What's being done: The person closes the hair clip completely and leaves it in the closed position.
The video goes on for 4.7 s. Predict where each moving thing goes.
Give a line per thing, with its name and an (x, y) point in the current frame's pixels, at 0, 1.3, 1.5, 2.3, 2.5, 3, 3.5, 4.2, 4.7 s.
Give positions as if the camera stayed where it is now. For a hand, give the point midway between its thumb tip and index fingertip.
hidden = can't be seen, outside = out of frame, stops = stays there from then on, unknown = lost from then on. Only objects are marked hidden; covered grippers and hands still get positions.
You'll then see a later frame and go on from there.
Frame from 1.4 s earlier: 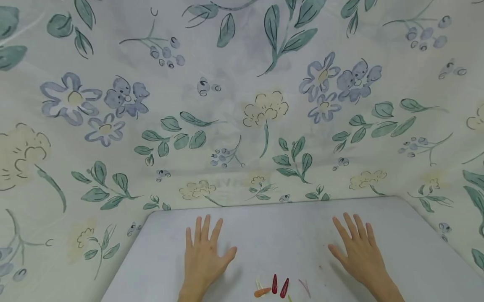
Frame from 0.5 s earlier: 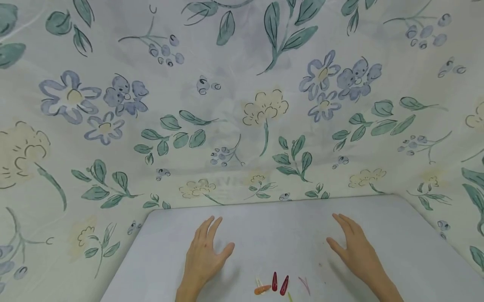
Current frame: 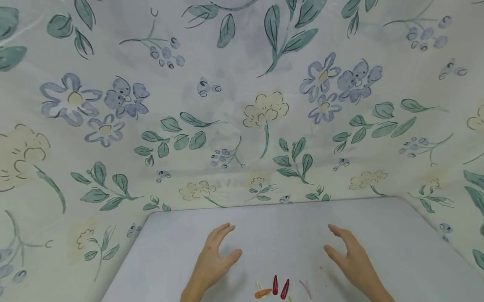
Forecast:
left hand: (226, 236) (270, 257) (277, 262) (291, 276) (291, 278) (291, 280) (291, 283) (289, 280) (288, 275)
right hand: (313, 233) (306, 260) (302, 265) (298, 282) (297, 283) (294, 286) (294, 290) (296, 284) (296, 277)

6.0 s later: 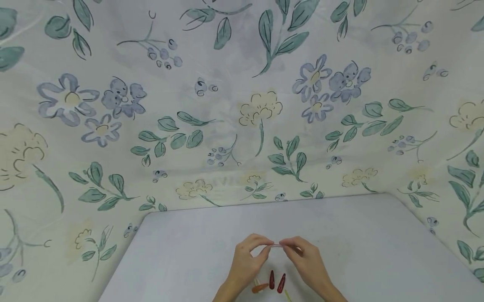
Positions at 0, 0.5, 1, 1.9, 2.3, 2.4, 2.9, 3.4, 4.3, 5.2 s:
pink hair clip: (276, 246) (270, 243) (268, 245) (269, 245) (270, 247) (268, 246) (267, 246) (268, 237) (262, 229) (260, 233)
left hand: (259, 245) (254, 241) (251, 243) (252, 244) (253, 246) (251, 246) (251, 244) (253, 235) (246, 227) (244, 232)
right hand: (269, 243) (263, 240) (261, 243) (260, 243) (261, 245) (260, 244) (259, 243) (258, 236) (252, 228) (251, 232)

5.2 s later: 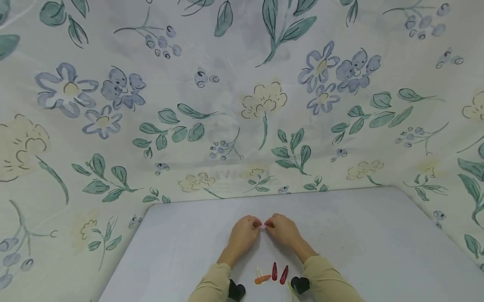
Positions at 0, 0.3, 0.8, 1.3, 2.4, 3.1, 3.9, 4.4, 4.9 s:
dark red hair clip: (284, 275) (284, 275) (284, 275) (284, 275) (284, 275) (284, 275) (283, 272) (282, 266) (283, 248)
left hand: (247, 226) (247, 228) (246, 229) (246, 228) (255, 244) (268, 259) (268, 263) (267, 261) (266, 249)
right hand: (253, 226) (253, 227) (254, 228) (253, 228) (270, 251) (273, 263) (274, 263) (272, 258) (276, 243)

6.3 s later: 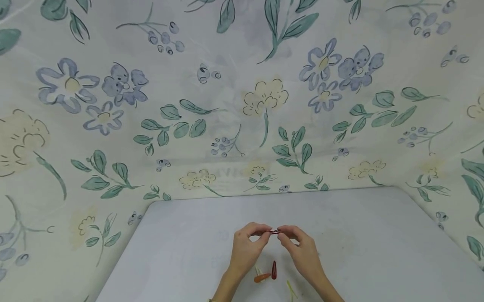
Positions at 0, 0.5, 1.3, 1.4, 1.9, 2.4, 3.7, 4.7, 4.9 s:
dark red hair clip: (275, 232) (272, 230) (273, 235) (273, 236) (273, 236) (275, 235) (276, 219) (280, 207) (280, 210)
left hand: (258, 230) (256, 228) (259, 232) (259, 233) (259, 234) (259, 234) (263, 220) (267, 208) (267, 210)
right hand: (265, 229) (263, 228) (265, 232) (265, 233) (264, 233) (266, 231) (267, 219) (272, 207) (272, 209)

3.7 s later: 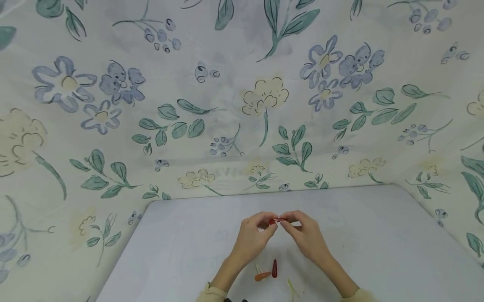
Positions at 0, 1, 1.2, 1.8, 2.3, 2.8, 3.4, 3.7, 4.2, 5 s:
dark red hair clip: (277, 219) (281, 207) (281, 210) (281, 218) (281, 222) (281, 225) stops
left hand: (265, 220) (267, 207) (267, 209) (266, 218) (267, 222) (267, 224) (267, 223) (265, 220) (259, 227) (256, 251)
right hand: (268, 219) (272, 207) (273, 208) (272, 217) (273, 221) (273, 225) (274, 223) (276, 220) (279, 228) (275, 252)

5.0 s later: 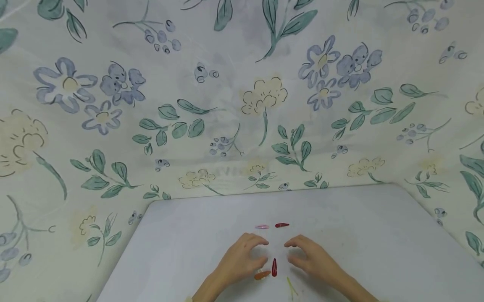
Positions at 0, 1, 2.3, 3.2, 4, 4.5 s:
yellow hair clip: (292, 287) (292, 287) (292, 285) (291, 275) (276, 254) (270, 246)
left hand: (255, 249) (272, 268) (273, 276) (271, 269) (259, 251) (253, 244)
right hand: (274, 251) (286, 280) (281, 287) (279, 275) (267, 251) (261, 242)

